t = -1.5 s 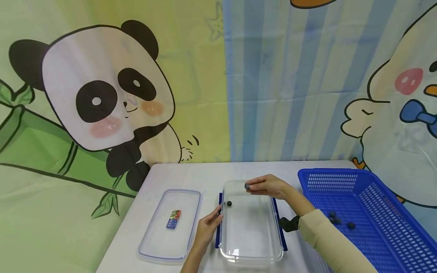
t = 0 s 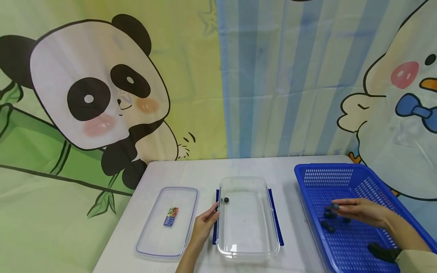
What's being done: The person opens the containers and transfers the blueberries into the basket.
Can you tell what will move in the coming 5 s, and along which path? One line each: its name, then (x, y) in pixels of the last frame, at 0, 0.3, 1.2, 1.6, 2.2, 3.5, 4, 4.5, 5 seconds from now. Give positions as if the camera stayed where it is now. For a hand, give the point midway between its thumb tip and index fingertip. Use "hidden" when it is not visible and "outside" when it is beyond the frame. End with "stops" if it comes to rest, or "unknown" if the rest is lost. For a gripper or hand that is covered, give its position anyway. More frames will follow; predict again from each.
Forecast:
dark blueberry: (335, 206) (343, 214) (350, 221) (336, 227) stops
right hand: (339, 207) (347, 213) (354, 221) (353, 217) (315, 191) (226, 196) (229, 196) (228, 199) (228, 200)

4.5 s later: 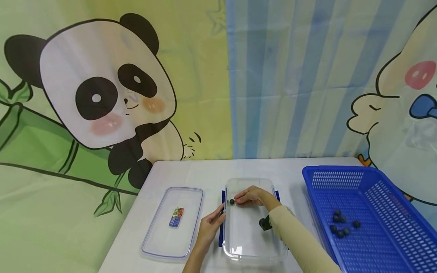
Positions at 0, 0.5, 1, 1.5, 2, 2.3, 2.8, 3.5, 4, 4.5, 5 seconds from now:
dark blueberry: (232, 202) (232, 202) (232, 202) (231, 204) (231, 201) (232, 198) (243, 190) (282, 184) (321, 191) (352, 204) (359, 216)
right hand: (234, 200) (233, 201) (232, 203) (231, 204) (231, 201) (232, 197) (242, 191) (282, 185) (324, 193) (356, 206) (364, 217)

